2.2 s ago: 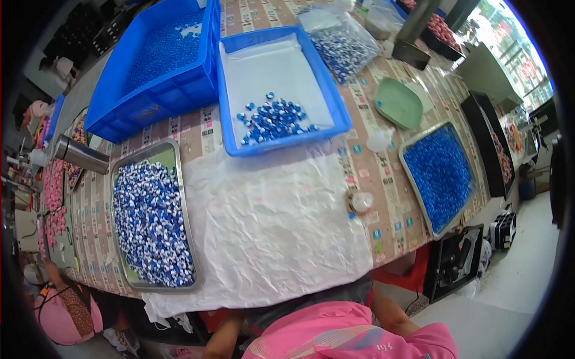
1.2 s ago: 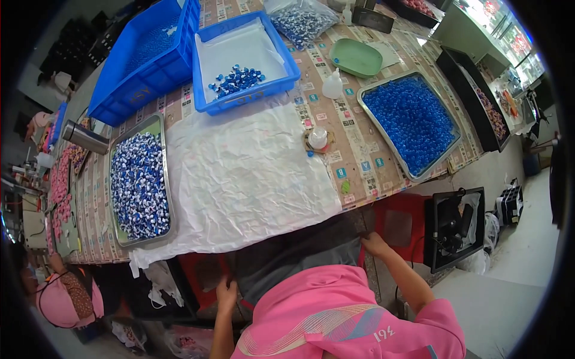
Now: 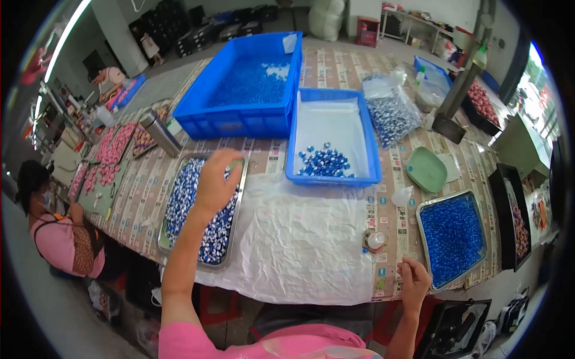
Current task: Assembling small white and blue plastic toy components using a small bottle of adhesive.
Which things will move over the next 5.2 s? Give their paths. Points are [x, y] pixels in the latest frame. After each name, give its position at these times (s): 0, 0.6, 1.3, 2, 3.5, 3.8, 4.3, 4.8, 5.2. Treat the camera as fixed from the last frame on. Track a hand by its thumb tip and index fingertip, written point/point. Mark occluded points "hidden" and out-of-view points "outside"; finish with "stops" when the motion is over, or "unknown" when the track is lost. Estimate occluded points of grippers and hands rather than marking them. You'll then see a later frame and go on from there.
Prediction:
handful of blue and white toy parts: hidden hidden [219, 206] [309, 258] [299, 251] stops
left hand: [238, 165]/[239, 156] [230, 217]/[223, 198] [237, 214]/[234, 214] [333, 255]/[333, 251] [336, 270]/[346, 264] [336, 273]/[346, 264] [338, 268]/[345, 262] [348, 279]/[353, 276] [350, 282]/[353, 277]
right hand: [406, 264]/[404, 260] [409, 263]/[407, 258] [418, 280]/[417, 274] [439, 259]/[439, 253] [364, 280]/[366, 273] [367, 280]/[368, 273] [368, 280]/[378, 265] [368, 281]/[370, 273] [366, 283]/[367, 275]

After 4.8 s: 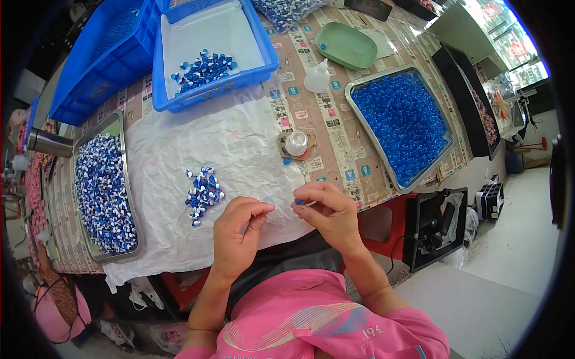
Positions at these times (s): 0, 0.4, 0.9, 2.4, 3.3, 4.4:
blue and white toy part: hidden [272, 215] [267, 215] [265, 210] [260, 211] [264, 214]
translucent blue plastic cap: [299, 202] [295, 206] [289, 208] [290, 145] [276, 153] [261, 215]
left hand: [263, 217]/[268, 210] [266, 221]/[268, 211] [266, 222]/[266, 206] [254, 220]/[258, 203] [251, 222]/[254, 204] [253, 220]/[259, 205]
right hand: [298, 210]/[296, 196] [295, 213]/[292, 200] [290, 216]/[288, 202] [301, 150]/[295, 138] [291, 156]/[282, 149] [272, 219]/[266, 212]

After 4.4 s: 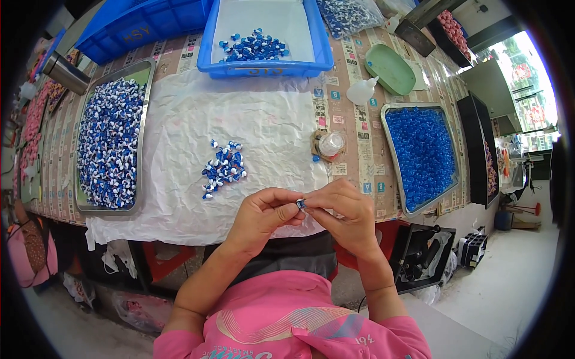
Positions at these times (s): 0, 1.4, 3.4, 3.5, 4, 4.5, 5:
handful of blue and white toy parts: [224, 166] [224, 166] [228, 160] [230, 161] [251, 172] [259, 175] [259, 175]
blue and white toy part: [300, 205] [302, 215] [178, 156] stops
translucent blue plastic cap: [304, 204] [311, 215] hidden hidden hidden hidden hidden
left hand: [292, 207]/[298, 194] [305, 223]/[306, 210] [222, 167]/[209, 141] [232, 168]/[216, 140] [236, 174]/[236, 138] [250, 205]/[255, 195] [285, 202]/[294, 189]
right hand: [313, 210]/[312, 201] [318, 220]/[319, 212] [330, 216]/[332, 210] [330, 217]/[332, 210] [337, 216]/[339, 211] [418, 183]/[419, 179] [430, 170]/[431, 164]

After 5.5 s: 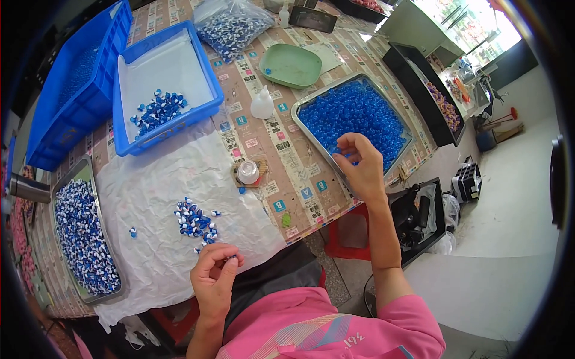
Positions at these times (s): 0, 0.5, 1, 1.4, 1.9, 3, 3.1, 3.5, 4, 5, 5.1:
blue and white toy part: [233, 258] [246, 250] [249, 246] [242, 240] hidden [243, 261] [242, 259] [257, 261] [255, 260] [233, 251] [232, 251]
translucent blue plastic cap: [339, 151] [329, 155] [312, 179] [274, 226] [273, 231] [293, 68] stops
translucent blue plastic cap: hidden hidden hidden hidden hidden hidden hidden hidden [331, 147] [274, 210] [272, 210]
left hand: [234, 260]/[234, 252] [248, 254]/[248, 244] [252, 250]/[249, 238] [250, 235]/[254, 231] [249, 234]/[259, 239] [238, 258]/[245, 253] [237, 258]/[243, 250] [255, 262]/[259, 251] [253, 261]/[257, 252] [229, 255]/[234, 242] [229, 255]/[232, 243]
right hand: [336, 156]/[339, 145] [331, 162]/[332, 152] [311, 187]/[310, 173] [269, 237]/[263, 224] [265, 241]/[261, 230] [337, 111]/[335, 103] [344, 133]/[341, 126] [338, 144]/[335, 136] [337, 153]/[333, 142] [278, 217]/[272, 206] [277, 218]/[271, 208]

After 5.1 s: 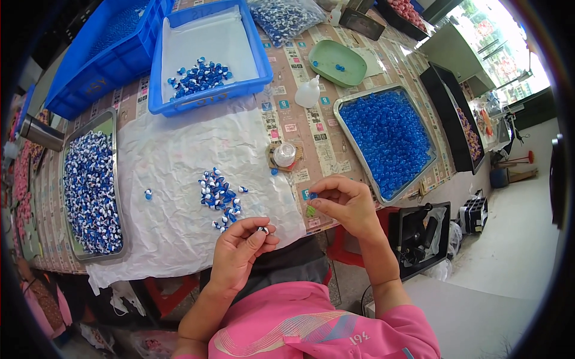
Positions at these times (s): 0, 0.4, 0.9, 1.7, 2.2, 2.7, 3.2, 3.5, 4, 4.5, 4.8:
blue and white toy part: [264, 230] [265, 225] [268, 225] [268, 221] [268, 222] [271, 224] [273, 227] [274, 227] [267, 230] [257, 237] [173, 214]
translucent blue plastic cap: [313, 196] [307, 188] [291, 157] [264, 189] [261, 227] [264, 227] [267, 231] [268, 230] [261, 234] [266, 237] hidden
left hand: [261, 234]/[265, 222] [258, 231]/[262, 217] [251, 230]/[260, 220] [248, 232]/[254, 217] [252, 231]/[258, 216] [253, 232]/[258, 220] [260, 236]/[259, 224] [259, 235]/[260, 223] [250, 237]/[252, 226] [254, 240]/[252, 229] [176, 219]/[174, 212]
right hand: [315, 204]/[312, 193] [312, 196]/[309, 184] [298, 163]/[294, 151] [277, 192]/[268, 184] [273, 229]/[266, 221] [274, 230]/[268, 222] [277, 232]/[272, 225] [277, 232]/[273, 224] [270, 235]/[266, 229] [282, 238]/[278, 229] [376, 147]/[376, 138]

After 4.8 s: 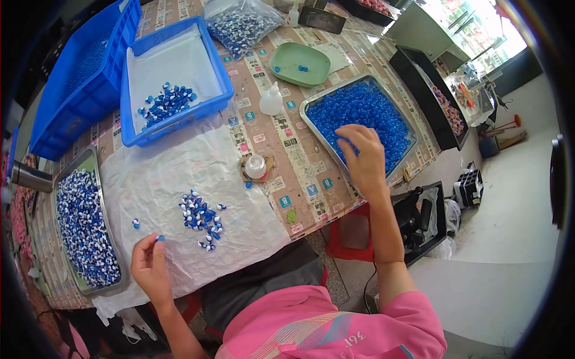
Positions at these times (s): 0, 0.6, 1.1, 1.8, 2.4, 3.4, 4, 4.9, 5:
blue and white toy part: [160, 238] [149, 238] stops
translucent blue plastic cap: hidden hidden [337, 133] [295, 191] [277, 203] [250, 172] [232, 172] [234, 249] [234, 249]
blue and white toy part: hidden hidden hidden hidden hidden [204, 256] [224, 257] [233, 250] [233, 250]
left hand: [160, 244]/[157, 237] [146, 246]/[141, 236] [189, 253]/[184, 242] [210, 253]/[202, 235] [194, 258]/[185, 243] [204, 260]/[202, 250] [221, 265]/[223, 249] [228, 256]/[231, 240] [229, 257]/[231, 241]
right hand: [341, 144]/[339, 135] [349, 140]/[347, 132] [340, 139]/[338, 125] [296, 200]/[293, 185] [282, 207]/[276, 197] [258, 176]/[253, 166] [243, 173]/[235, 166] [243, 251]/[237, 245] [243, 251]/[237, 245]

